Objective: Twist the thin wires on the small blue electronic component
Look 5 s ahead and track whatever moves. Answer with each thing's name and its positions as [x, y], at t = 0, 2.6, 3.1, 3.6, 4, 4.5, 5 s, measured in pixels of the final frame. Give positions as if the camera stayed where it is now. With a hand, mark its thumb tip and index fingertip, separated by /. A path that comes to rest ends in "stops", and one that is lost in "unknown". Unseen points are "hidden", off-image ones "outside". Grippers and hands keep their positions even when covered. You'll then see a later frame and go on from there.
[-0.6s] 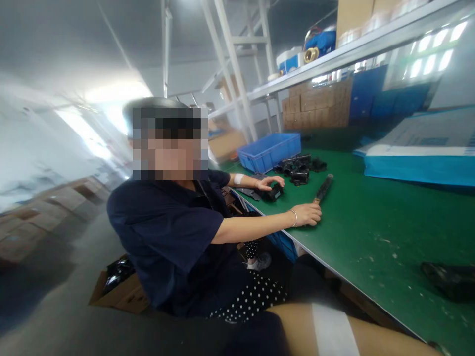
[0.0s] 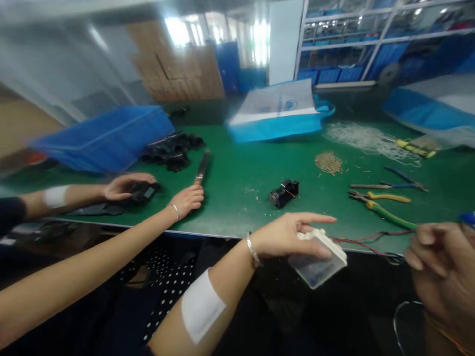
small blue electronic component: hidden outside hidden [422, 139] [351, 154] [316, 184] [314, 188]
white circuit board casing with wired battery: [318, 259] outside outside [365, 196] [338, 189] [332, 199] [337, 187]

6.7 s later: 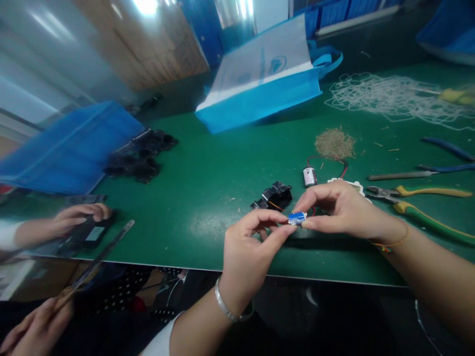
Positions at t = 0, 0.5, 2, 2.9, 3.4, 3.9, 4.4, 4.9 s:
small blue electronic component: [297, 218] [296, 217] [301, 216] [301, 230] [300, 229] [300, 230] [301, 234] [302, 236]
left hand: [292, 225]/[285, 219] [290, 226]/[289, 219] [318, 262]/[307, 259] [297, 238]/[294, 238] [298, 239]/[294, 236] [300, 241]/[295, 235] [301, 245]/[294, 236] [303, 247]/[294, 242]
right hand: [301, 228]/[297, 220] [300, 228]/[299, 219] [299, 217]/[302, 218] [301, 233]/[305, 232] [299, 231]/[305, 234] [299, 229]/[305, 235] [301, 231]/[303, 238] [301, 233]/[303, 240]

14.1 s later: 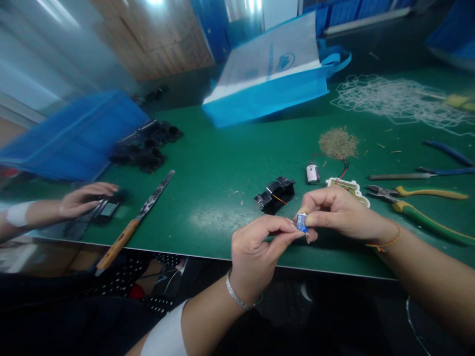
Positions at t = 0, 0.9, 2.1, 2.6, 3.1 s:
small blue electronic component: [302, 223] [301, 222] [303, 199] [301, 207] [293, 221]
left hand: [301, 234]/[295, 231] [300, 233]/[295, 232] [336, 302]/[336, 302] [303, 231]/[289, 208] [288, 216]/[291, 217]
right hand: [301, 223]/[303, 228] [299, 220]/[305, 228] [302, 188]/[304, 208] [298, 199]/[301, 218] [295, 218]/[295, 239]

